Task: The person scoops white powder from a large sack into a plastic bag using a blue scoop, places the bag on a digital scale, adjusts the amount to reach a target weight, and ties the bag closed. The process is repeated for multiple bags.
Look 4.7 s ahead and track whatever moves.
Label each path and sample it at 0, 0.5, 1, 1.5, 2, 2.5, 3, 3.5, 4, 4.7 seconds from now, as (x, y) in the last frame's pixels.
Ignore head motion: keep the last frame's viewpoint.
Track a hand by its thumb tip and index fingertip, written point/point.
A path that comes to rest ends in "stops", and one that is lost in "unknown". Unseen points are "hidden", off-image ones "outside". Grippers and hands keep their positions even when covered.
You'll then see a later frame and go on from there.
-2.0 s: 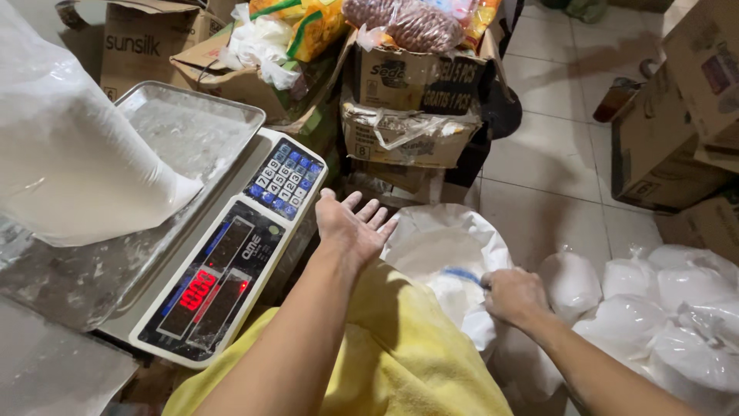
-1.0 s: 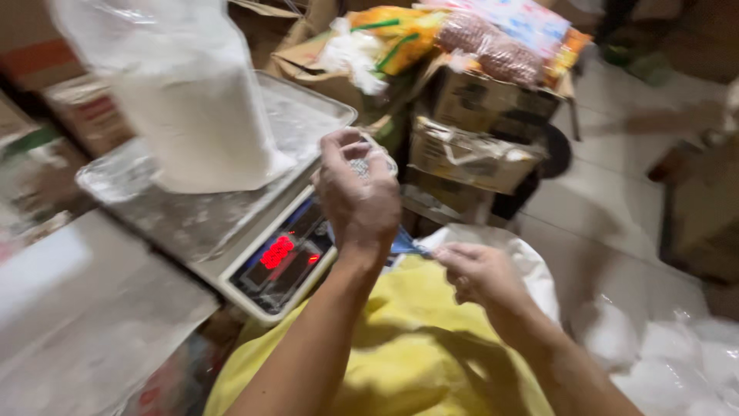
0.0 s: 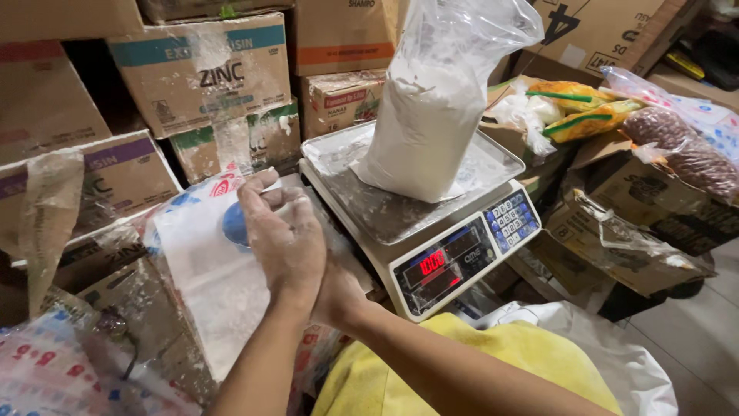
blue plastic scoop: (237, 225) (310, 239) stops
clear plastic bag of white powder: (430, 113) (430, 113) (430, 113) (430, 113) (422, 111) (424, 114) (422, 94) (404, 113) (408, 120) (406, 124)
left hand: (294, 203)/(270, 174) (320, 200)/(311, 187) (407, 208)/(400, 201) (389, 5)/(357, 23) (421, 9)/(410, 15) outside/(393, 2) outside outside outside outside
right hand: (285, 297)/(293, 257) (358, 228)/(359, 212) (476, 215)/(471, 211) (547, 19)/(538, 38) (488, 48)/(487, 51) (538, 25)/(508, 38) outside/(515, 4) (528, 5)/(515, 23) (494, 3)/outside (558, 13)/(574, 4)

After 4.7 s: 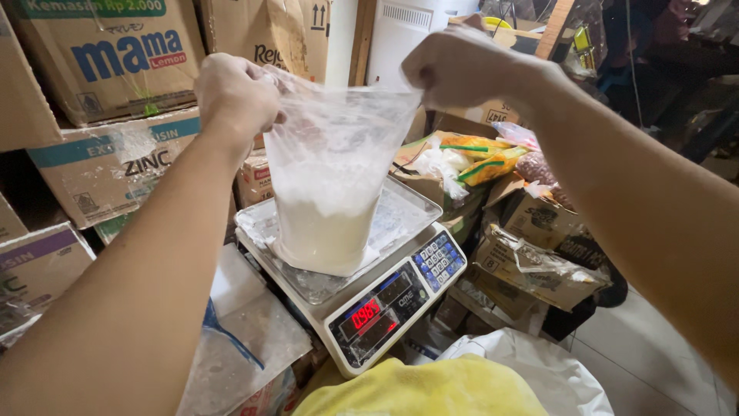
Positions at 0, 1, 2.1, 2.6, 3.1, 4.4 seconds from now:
clear plastic bag of white powder: (330, 187) (336, 208) (339, 219) (328, 210) (333, 213) (327, 221)
left hand: (271, 77)/(279, 90) (347, 146)/(337, 149) (364, 168)/(352, 165) (354, 95)/(351, 127) (392, 101)/(363, 87) (341, 129)/(349, 153)
right hand: (432, 97)/(440, 91) (339, 188)/(333, 166) (291, 92)/(300, 99) (365, 166)/(357, 127) (334, 163)/(323, 159) (335, 192)/(340, 168)

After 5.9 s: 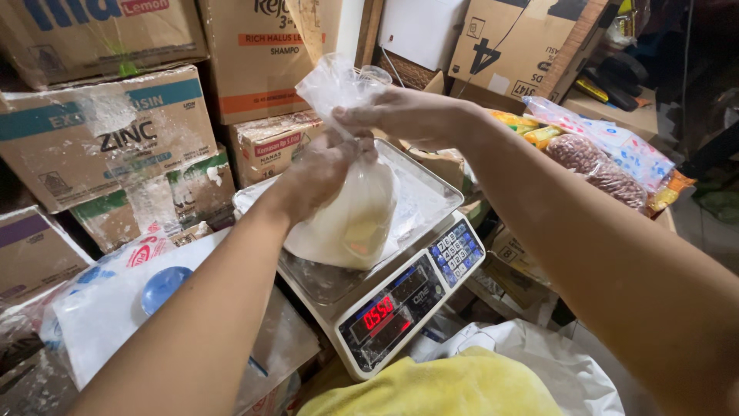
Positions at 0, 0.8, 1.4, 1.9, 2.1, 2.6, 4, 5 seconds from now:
left hand: (351, 144)/(366, 150) (354, 132)/(358, 135) (354, 104)/(362, 118) (369, 101)/(372, 102) (355, 176)/(345, 168) (356, 142)/(367, 150) (359, 130)/(365, 146) (368, 128)/(376, 155)
right hand: (342, 116)/(342, 139) (356, 79)/(329, 107) (370, 150)/(360, 127) (353, 134)/(351, 152) (348, 113)/(347, 140) (330, 112)/(334, 135) (359, 130)/(342, 137) (367, 101)/(360, 100)

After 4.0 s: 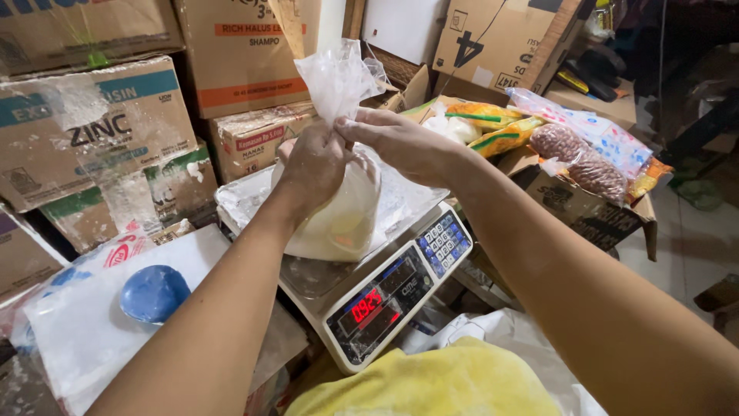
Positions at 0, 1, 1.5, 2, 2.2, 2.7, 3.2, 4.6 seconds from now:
clear plastic bag of white powder: (338, 208) (336, 213) (333, 218) (337, 214) (346, 218) (341, 206) (322, 202) (338, 214)
left hand: (343, 123)/(350, 138) (352, 120)/(361, 147) (343, 145)/(345, 169) (343, 140)/(348, 168) (360, 130)/(371, 155) (357, 154)/(345, 148) (354, 175)/(358, 162) (366, 140)/(363, 166)
right hand: (344, 122)/(327, 129) (351, 92)/(344, 92) (415, 70)/(420, 67) (361, 113)/(333, 123) (378, 96)/(355, 105) (351, 112)/(336, 143) (341, 149)/(319, 192) (398, 160)/(374, 138)

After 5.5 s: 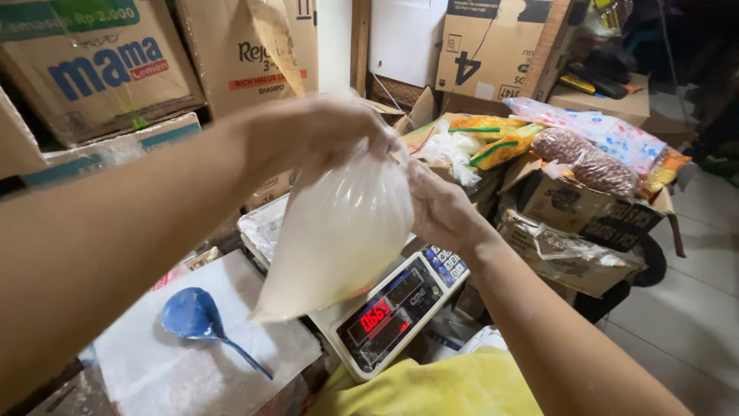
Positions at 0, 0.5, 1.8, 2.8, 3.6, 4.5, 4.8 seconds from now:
clear plastic bag of white powder: (341, 231) (479, 206) (341, 242) (328, 254) (347, 249) (354, 263) (340, 262)
left hand: (377, 154)/(392, 154) (373, 134)/(383, 129) (333, 177)/(345, 165) (318, 174)/(295, 160) (350, 185)/(338, 183) (340, 203)/(334, 202) (345, 201)/(338, 211)
right hand: (416, 172)/(387, 165) (413, 198)/(385, 186) (354, 152)/(349, 164) (331, 179)/(363, 154) (362, 192)/(375, 150) (353, 202)/(351, 178) (359, 209)/(345, 187)

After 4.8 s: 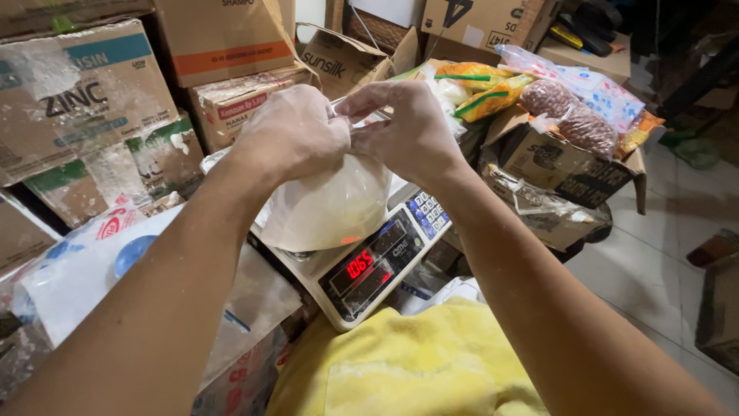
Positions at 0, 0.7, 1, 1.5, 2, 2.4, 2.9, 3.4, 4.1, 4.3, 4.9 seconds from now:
clear plastic bag of white powder: (329, 199) (336, 195) (332, 197) (333, 199) (340, 199) (340, 201) (337, 210) (332, 202) (346, 199) (353, 198) (333, 180)
left hand: (340, 127)/(328, 140) (351, 118)/(329, 118) (340, 129)/(321, 116) (347, 139)/(335, 112) (335, 128)/(333, 128) (334, 125)/(329, 130) (343, 117)/(343, 113) (351, 123)/(358, 120) (337, 129)/(348, 152) (341, 137)/(350, 158) (259, 144)/(285, 141)
right hand: (354, 139)/(339, 111) (356, 133)/(394, 76) (358, 141)/(380, 70) (368, 141)/(384, 85) (347, 151)/(337, 116) (334, 143)/(341, 125) (354, 128)/(366, 131) (349, 102)/(358, 125) (363, 91)/(379, 109) (366, 94)/(383, 107) (343, 111)/(363, 108)

